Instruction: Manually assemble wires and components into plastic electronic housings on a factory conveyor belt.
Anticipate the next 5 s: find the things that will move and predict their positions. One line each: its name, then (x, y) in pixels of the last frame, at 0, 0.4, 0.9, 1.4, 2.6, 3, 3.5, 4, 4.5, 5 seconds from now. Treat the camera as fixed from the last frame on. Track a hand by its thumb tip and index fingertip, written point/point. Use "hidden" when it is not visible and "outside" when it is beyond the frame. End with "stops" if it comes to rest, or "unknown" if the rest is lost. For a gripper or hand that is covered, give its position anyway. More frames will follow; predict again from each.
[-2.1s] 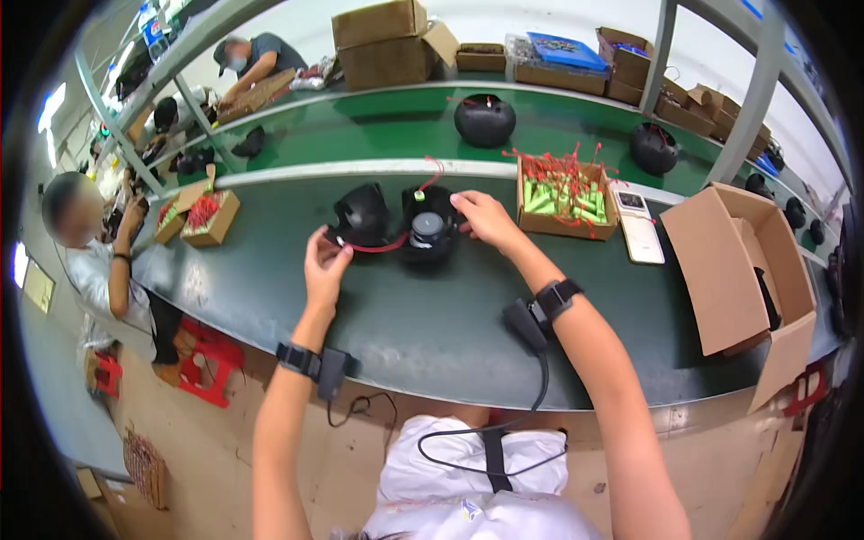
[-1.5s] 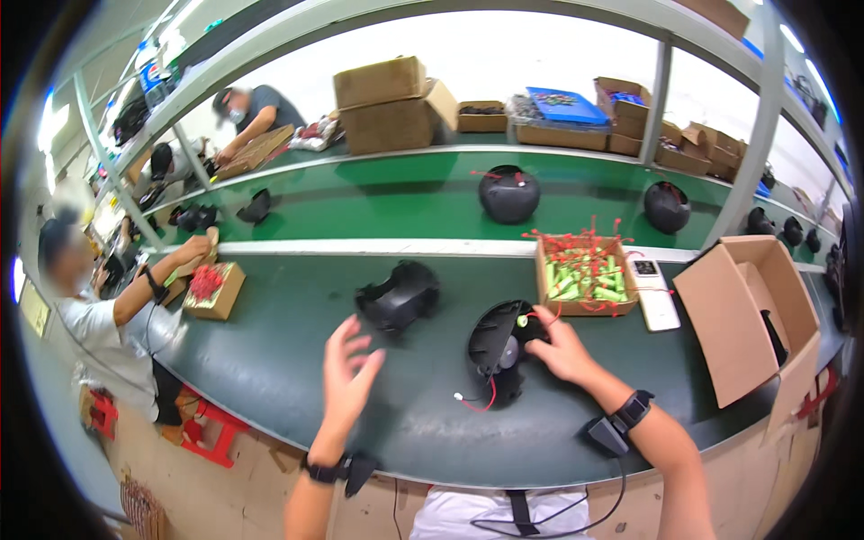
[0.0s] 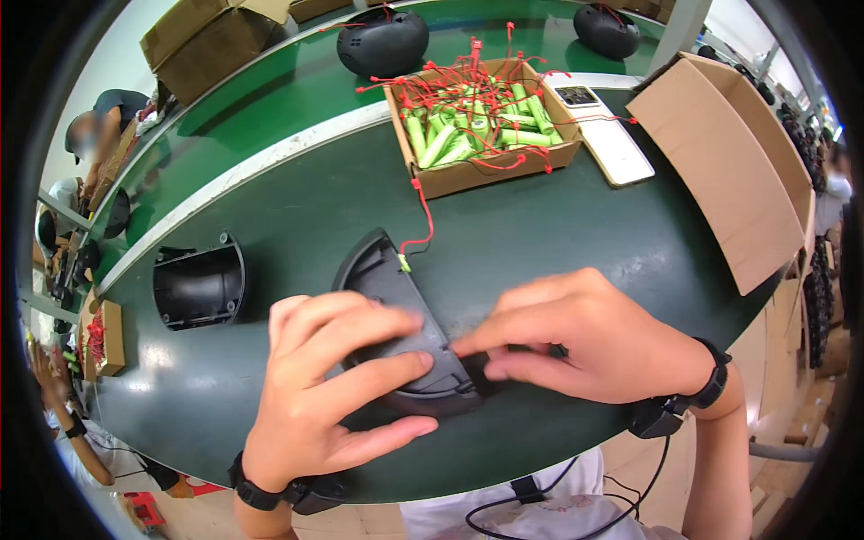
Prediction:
black housing half with speaker and wires: (402, 327) (423, 325) (415, 336) (406, 349) (452, 379) (456, 405) (455, 407) (440, 399) stops
left hand: (427, 418)/(418, 369) (427, 412)/(425, 349) (431, 363)/(445, 338) (384, 368)/(425, 324) (453, 430)/(475, 393) (440, 452)/(490, 393) (419, 455)/(472, 399) (413, 432)/(452, 371) stops
right hand: (496, 377)/(478, 348) (494, 341)/(490, 323) (474, 333)/(455, 303) (487, 295)/(486, 263) (483, 412)/(502, 366) (507, 386)/(425, 322) (496, 373)/(427, 335) (475, 361)/(427, 310) (483, 352)/(424, 301) (479, 364)/(412, 308)

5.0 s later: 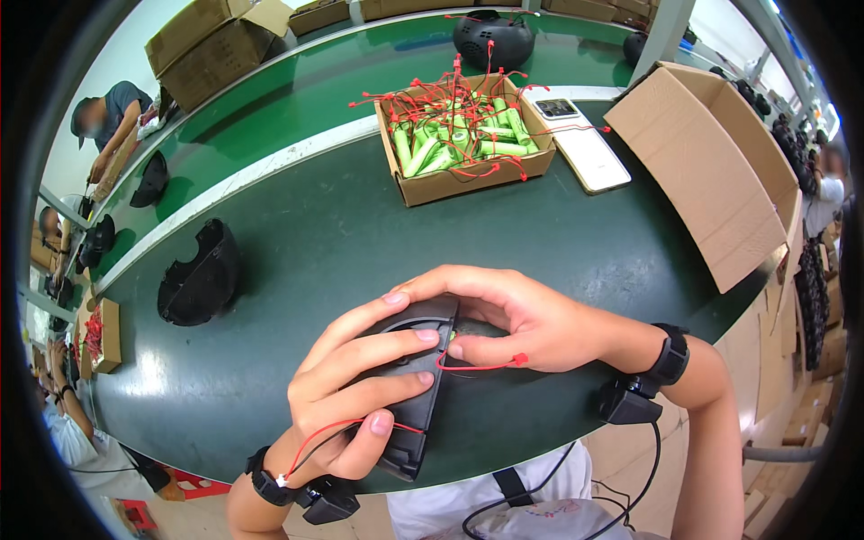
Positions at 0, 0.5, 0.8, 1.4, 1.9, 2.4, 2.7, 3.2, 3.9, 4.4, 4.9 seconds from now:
black housing half with speaker and wires: (412, 381) (408, 379) (368, 355) (73, 358) (136, 297) (370, 361) (390, 361) (388, 371) (386, 376) (377, 376) (378, 299)
empty black housing half: (200, 275) (200, 275) (200, 275) (200, 275) (353, 350) (471, 356) (475, 367) (474, 377) (469, 385) (463, 382) (446, 330)
left hand: (388, 410)/(432, 362) (385, 406)/(423, 349) (360, 377)/(381, 319) unknown
right hand: (454, 355)/(392, 302) (450, 352)/(392, 294) (454, 288)/(422, 211) (239, 287)/(203, 254) (394, 277)/(372, 261) (443, 227)/(427, 231) (438, 228)/(411, 261) (457, 245)/(410, 241) (442, 364)/(375, 279) (438, 312)/(379, 296) (461, 242)/(409, 212)

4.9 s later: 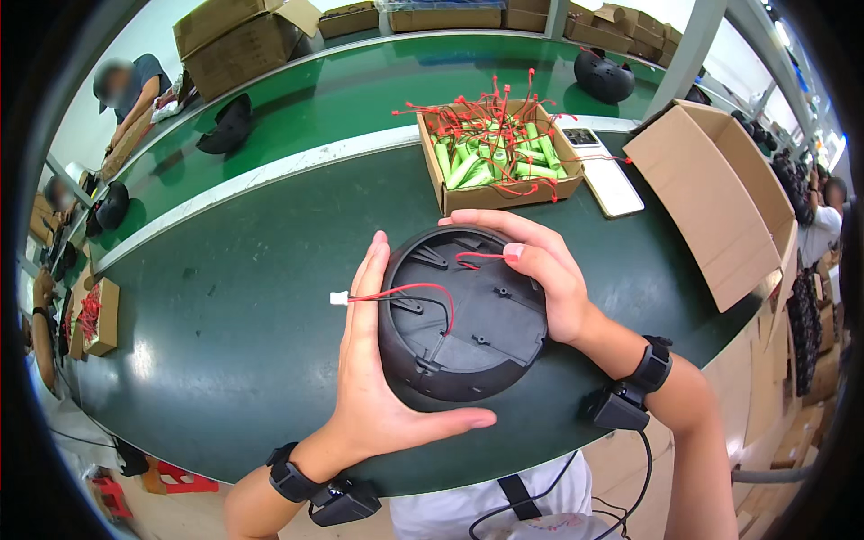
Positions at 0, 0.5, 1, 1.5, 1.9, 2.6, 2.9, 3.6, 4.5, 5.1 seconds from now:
black housing half with speaker and wires: (429, 300) (437, 298) (450, 317) (444, 311) (424, 295) (339, 44) (388, 76) (419, 71) stops
empty black housing half: (497, 331) (499, 330) (513, 353) (521, 353) (509, 341) (384, 48) (416, 81) (453, 71) stops
empty black housing half: (225, 126) (225, 126) (225, 126) (225, 126) (225, 126) (225, 126) (225, 126) (307, 97) (750, 139) (758, 289)
left hand: (487, 422)/(381, 245) (494, 405)/(388, 244) (479, 431)/(425, 252) (494, 457)/(364, 245) (431, 397)/(363, 220) (371, 261)/(384, 259) (403, 276)/(399, 307) (406, 281)/(398, 311) (359, 257)/(354, 281) (320, 229)/(325, 251)
right hand: (506, 252)/(456, 220) (521, 247)/(461, 214) (532, 242)/(457, 241) (529, 241)/(472, 260) (582, 349)/(462, 220) (325, 57)/(371, 12) (374, 81)/(407, 49) (293, 120)/(284, 103) (738, 166)/(740, 150) (714, 198)/(736, 207)

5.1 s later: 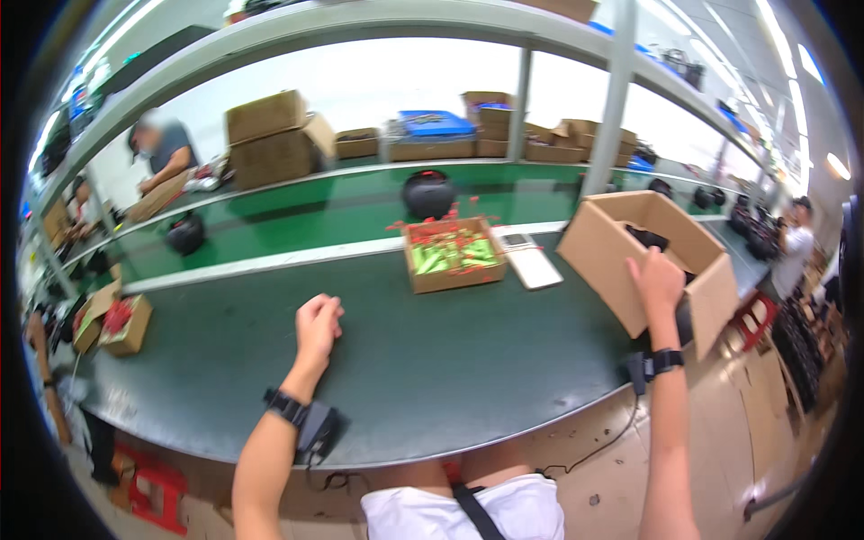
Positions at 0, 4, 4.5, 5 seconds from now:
left hand: (338, 298)/(340, 313) (360, 304)/(359, 321) stops

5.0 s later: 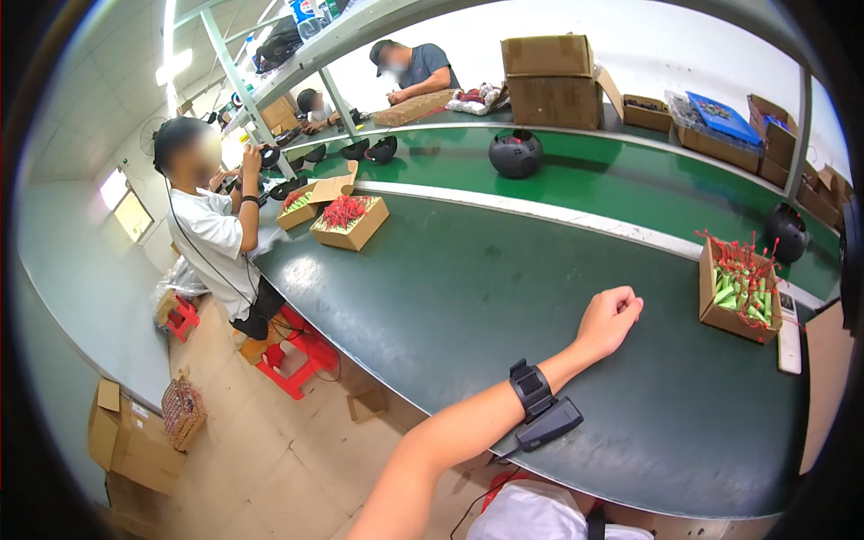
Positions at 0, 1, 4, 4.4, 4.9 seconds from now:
left hand: (639, 300)/(629, 317) (599, 288)/(589, 305) unknown

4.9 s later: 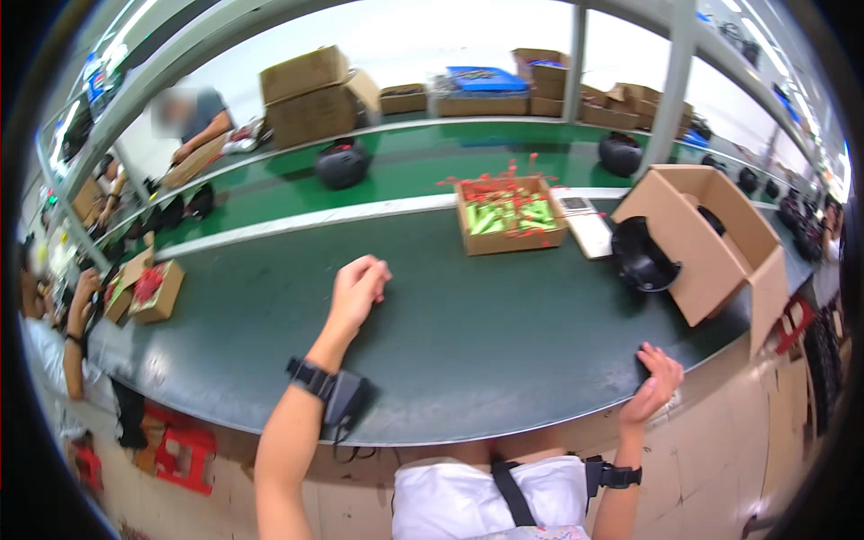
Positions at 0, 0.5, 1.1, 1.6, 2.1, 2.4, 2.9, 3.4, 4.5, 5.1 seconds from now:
empty black housing half: (643, 255) (643, 255) (643, 255) (643, 255) (657, 250) (634, 274) (527, 377) (473, 360) (441, 339) (450, 322)
left hand: (383, 261)/(387, 279) (393, 264)/(396, 279) (393, 264)/(390, 282) (392, 267)/(391, 285) (409, 259)/(410, 277) (410, 260)/(413, 277) (406, 260)/(407, 277) (405, 261)/(407, 278) (409, 266)/(406, 285) (406, 275)/(405, 294)
right hand: (652, 375)/(643, 355) (656, 374)/(651, 350) (656, 374)/(652, 352) (660, 331)/(666, 316) (677, 280)/(683, 245) (671, 290)/(665, 252) (590, 390)/(574, 374) (523, 387)/(504, 329) (491, 358)/(462, 326) (493, 345)/(470, 315)

